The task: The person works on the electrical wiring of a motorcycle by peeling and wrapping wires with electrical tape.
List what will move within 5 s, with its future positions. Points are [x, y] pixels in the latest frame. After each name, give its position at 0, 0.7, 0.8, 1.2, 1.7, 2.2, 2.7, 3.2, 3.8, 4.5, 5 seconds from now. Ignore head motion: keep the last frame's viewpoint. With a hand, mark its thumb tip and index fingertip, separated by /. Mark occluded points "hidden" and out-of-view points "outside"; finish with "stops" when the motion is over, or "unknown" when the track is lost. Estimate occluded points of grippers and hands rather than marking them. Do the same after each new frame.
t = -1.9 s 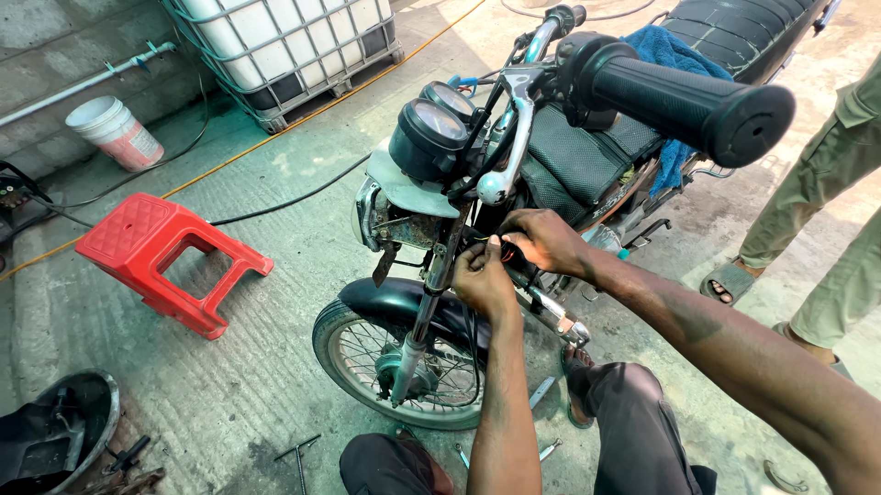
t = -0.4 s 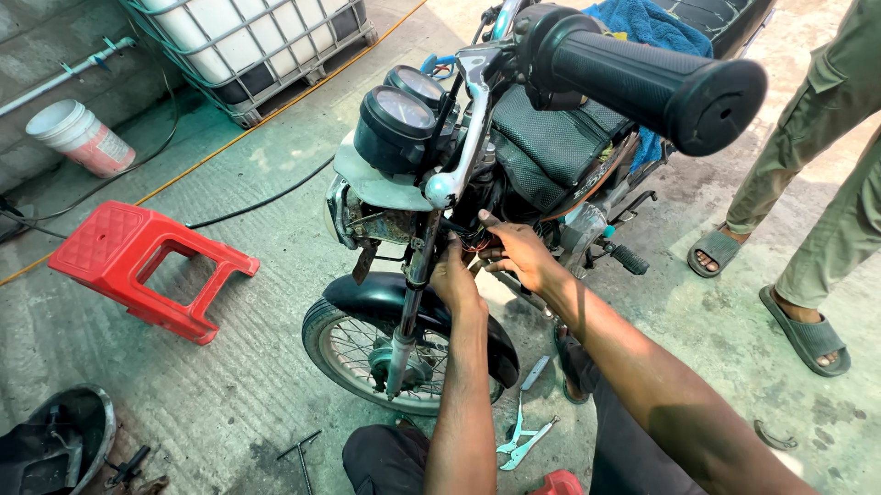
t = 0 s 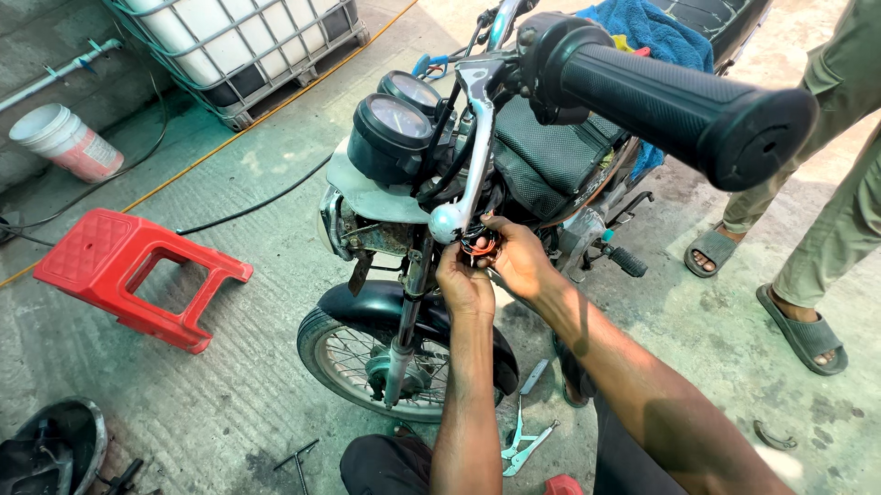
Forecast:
roll of black electrical tape: hidden hidden hidden hidden hidden hidden hidden [514, 360] [515, 379] [533, 375] [531, 366]
left hand: [450, 237]/[459, 226] [451, 258]/[446, 229] [453, 258]/[449, 233] [463, 242]/[457, 226] [431, 238]/[448, 230] [437, 246]/[452, 231] [462, 290]/[453, 276] [513, 372]/[504, 341] [516, 406]/[493, 357] [519, 385]/[511, 377] [517, 373]/[509, 359]
right hand: [488, 215]/[484, 220] [502, 248]/[472, 208] [492, 246]/[454, 202] [469, 233]/[464, 204] [493, 264]/[485, 224] [509, 252]/[486, 213] [528, 115]/[531, 88] [528, 376]/[514, 374] [538, 405]/[522, 383] [540, 406]/[532, 382] [534, 396]/[529, 374]

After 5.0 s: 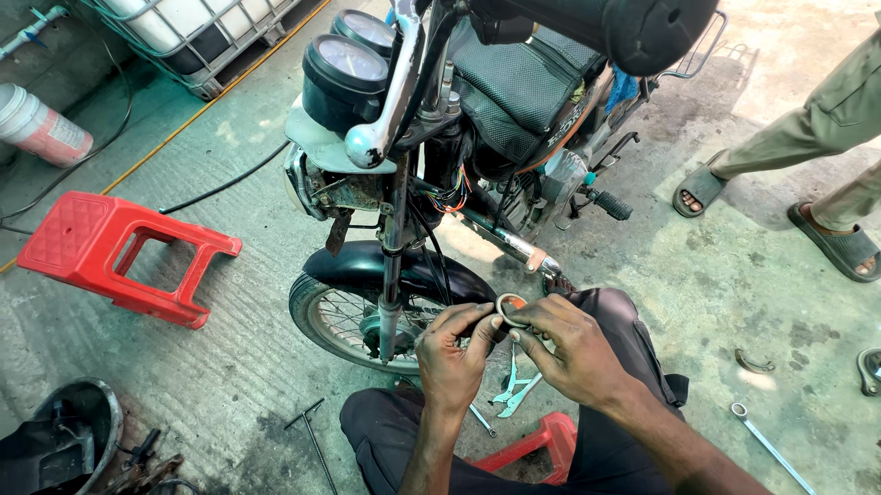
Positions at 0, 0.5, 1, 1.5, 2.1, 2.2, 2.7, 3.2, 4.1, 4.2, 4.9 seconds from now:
roll of black electrical tape: [511, 309] [512, 301] [524, 291] [525, 298] [522, 308] [526, 311] [524, 328] [529, 330] [527, 351] [526, 354] [525, 359]
left hand: [497, 317]/[489, 304] [492, 306]/[484, 296] [505, 295]/[501, 286] [506, 303]/[498, 296] [455, 206]/[435, 200] [451, 202]/[436, 197] [435, 168]/[428, 167] [423, 201]/[422, 180] [442, 209]/[426, 179] [441, 206]/[426, 179] [434, 198]/[426, 181]
right hand: [514, 338]/[509, 318] [514, 325]/[512, 306] [527, 315]/[522, 295] [528, 319]/[526, 303] [533, 321]/[526, 309] [534, 325]/[527, 311] [537, 341]/[531, 331] [542, 343]/[534, 330] [538, 363]/[530, 351] [536, 364]/[530, 357] [538, 371]/[531, 361]

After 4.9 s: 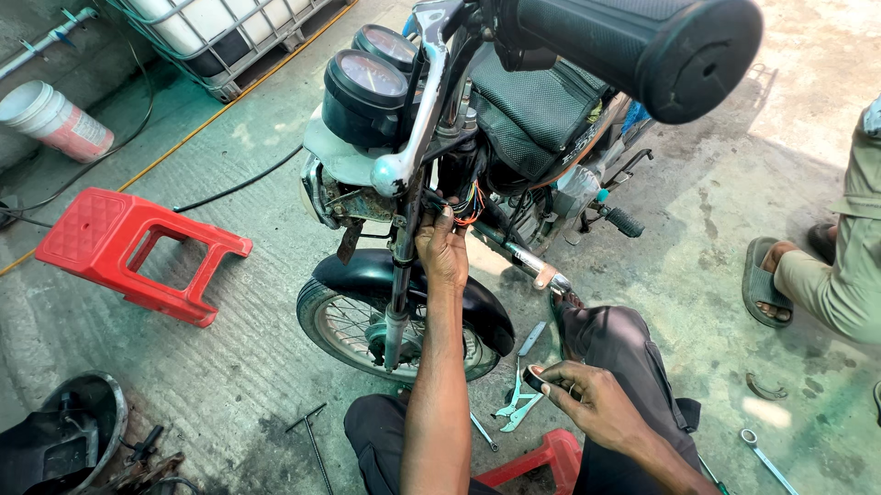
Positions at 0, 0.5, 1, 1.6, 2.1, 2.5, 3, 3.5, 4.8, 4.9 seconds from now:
roll of black electrical tape: [534, 378] [528, 367] [469, 173] [456, 185] [455, 199] [432, 188] [440, 178] [462, 196] [460, 176] [466, 198]
left hand: [447, 212]/[440, 194] [450, 205]/[444, 196] [442, 201]/[443, 189] [442, 198]/[441, 188] [447, 197]/[457, 194] [449, 204]/[455, 195] stops
right hand: [547, 391]/[539, 380] [536, 375]/[531, 365] [466, 191]/[463, 176] [458, 202]/[455, 191] [451, 207]/[459, 200] [434, 192]/[429, 180] [455, 199]/[456, 184] [455, 210]/[466, 194] [478, 203]/[476, 170] [472, 220]/[475, 190]

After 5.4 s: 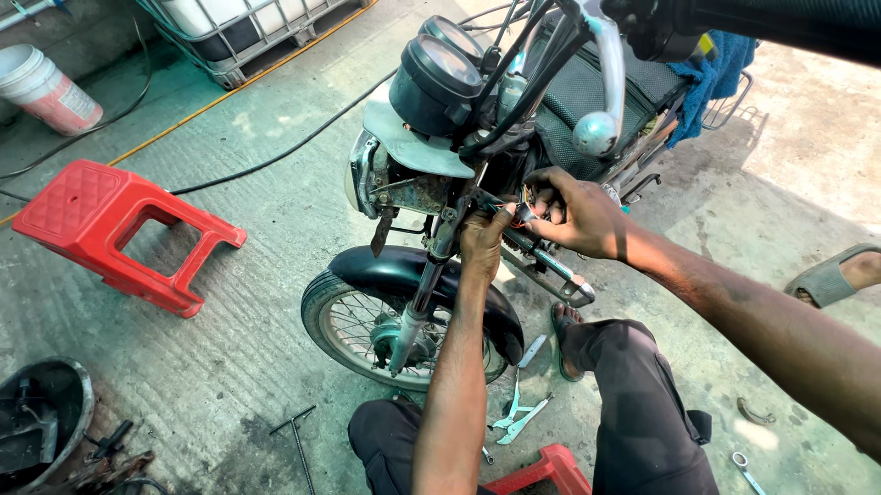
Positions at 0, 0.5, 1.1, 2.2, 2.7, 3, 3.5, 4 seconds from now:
roll of black electrical tape: [534, 205] [531, 211] [607, 388] [547, 230] [551, 230] [553, 230] [557, 231] hidden
bundle of coloured motorcycle wires: [516, 214] [511, 211] [520, 213] [513, 213] [513, 216] [522, 223] [527, 197] [519, 200]
left hand: [510, 209]/[511, 205] [511, 208]/[515, 205] [506, 210]/[509, 205] [496, 221]/[500, 230] [500, 244]/[500, 241] [517, 246]/[506, 221] [526, 209]/[517, 194] [543, 223]/[511, 203]
right hand: [534, 229]/[535, 186] [516, 214]/[540, 213] [605, 412]/[582, 388] [537, 230]/[543, 217] [536, 214]/[535, 209] [547, 212]/[546, 208] [563, 188]/[533, 210] [529, 188]/[520, 207]

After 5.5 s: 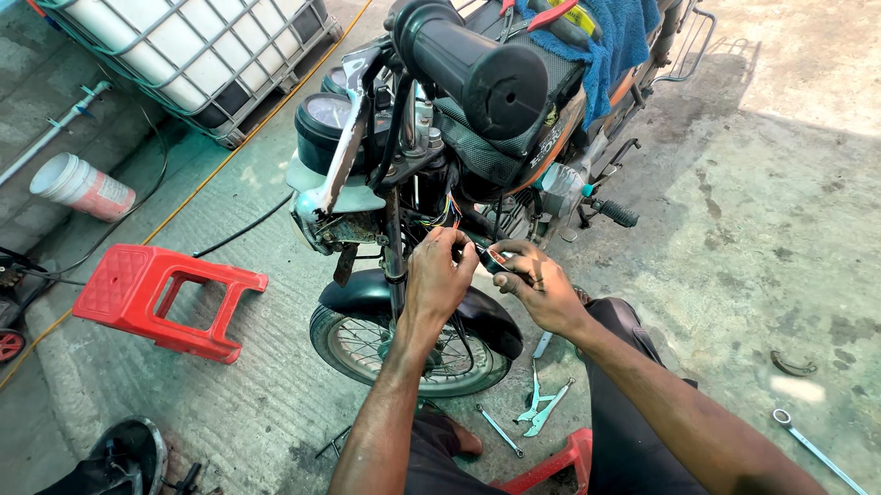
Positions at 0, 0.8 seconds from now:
left hand: [472, 242]/[463, 241] [440, 224]/[440, 207]
right hand: [497, 277]/[498, 278] [465, 226]/[450, 229]

